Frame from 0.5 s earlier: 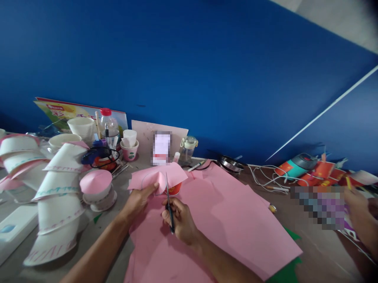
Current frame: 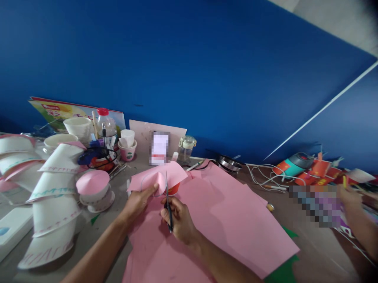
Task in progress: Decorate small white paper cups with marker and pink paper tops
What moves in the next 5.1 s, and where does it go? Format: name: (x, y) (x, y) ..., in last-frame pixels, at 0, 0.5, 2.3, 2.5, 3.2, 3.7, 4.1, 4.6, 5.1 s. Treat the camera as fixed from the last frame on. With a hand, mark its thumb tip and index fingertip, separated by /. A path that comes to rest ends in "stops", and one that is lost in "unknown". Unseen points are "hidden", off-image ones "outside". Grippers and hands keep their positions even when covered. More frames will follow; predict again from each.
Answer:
black-handled scissors: (168, 203) (167, 203) (198, 177) (203, 174) (223, 170) (217, 173) (211, 174) (192, 190) (173, 200)
pink paper with a drawn circle: (156, 177) (156, 177) (161, 175) (177, 194) (192, 179) (189, 175) (186, 170) (159, 151) (155, 155)
right hand: (157, 211)/(162, 206) (158, 212)/(161, 207) (203, 181)/(186, 182) (194, 180)/(194, 179) (209, 173)/(214, 173) (202, 179)/(208, 173) (198, 180)/(203, 173) (181, 209)/(182, 192) (165, 216)/(166, 204)

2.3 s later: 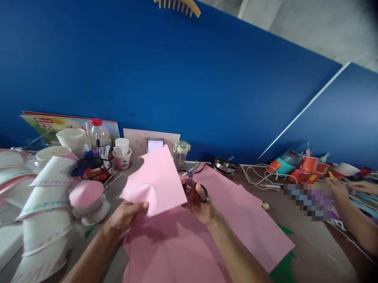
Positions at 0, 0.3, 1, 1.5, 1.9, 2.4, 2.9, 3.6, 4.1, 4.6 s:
black-handled scissors: (192, 182) (196, 179) (216, 173) (210, 176) (205, 178) (186, 195) (168, 207) (169, 203) (171, 201) (171, 199)
pink paper with a drawn circle: (156, 182) (172, 200) (186, 184) (183, 180) (181, 175) (153, 158) (149, 162) (156, 174) (159, 175) (160, 174)
left hand: (151, 204)/(149, 201) (166, 218)/(157, 227) (155, 208)/(166, 190) (168, 203)/(166, 206) unknown
right hand: (196, 185)/(181, 187) (188, 185)/(188, 184) (203, 176)/(208, 176) (196, 183)/(201, 177) (193, 185)/(197, 177) (176, 214)/(176, 197) (161, 223)/(163, 211) (159, 216)/(162, 207) (162, 210)/(163, 205) (162, 209)/(164, 205)

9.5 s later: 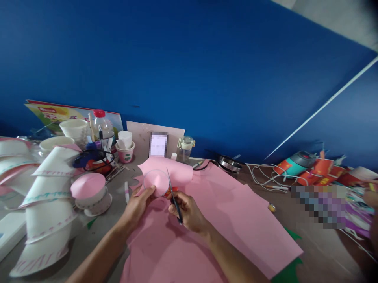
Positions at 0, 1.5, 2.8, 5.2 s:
black-handled scissors: (174, 197) (173, 198) (173, 199) (186, 198)
left hand: (155, 185)/(157, 183) (154, 186)/(152, 192) (154, 186)/(149, 194) unknown
right hand: (165, 208)/(168, 202) (165, 209)/(168, 202) (164, 212)/(166, 205) (178, 208)/(177, 194)

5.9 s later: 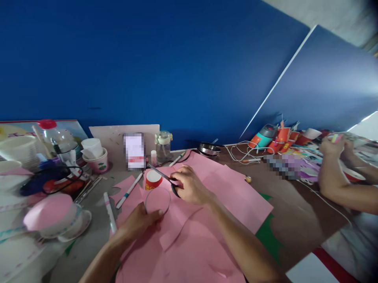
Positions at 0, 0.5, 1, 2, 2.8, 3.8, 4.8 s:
black-handled scissors: (168, 180) (171, 177) (194, 163) (154, 206) (154, 200) stops
pink paper with a drawn circle: (172, 218) hidden hidden (151, 168) (161, 169) stops
right hand: (172, 186)/(167, 180) (173, 183)/(169, 176) (190, 176)/(180, 166) (143, 216)/(148, 213) (141, 212)/(151, 209) (143, 211)/(152, 208) (145, 209)/(151, 205)

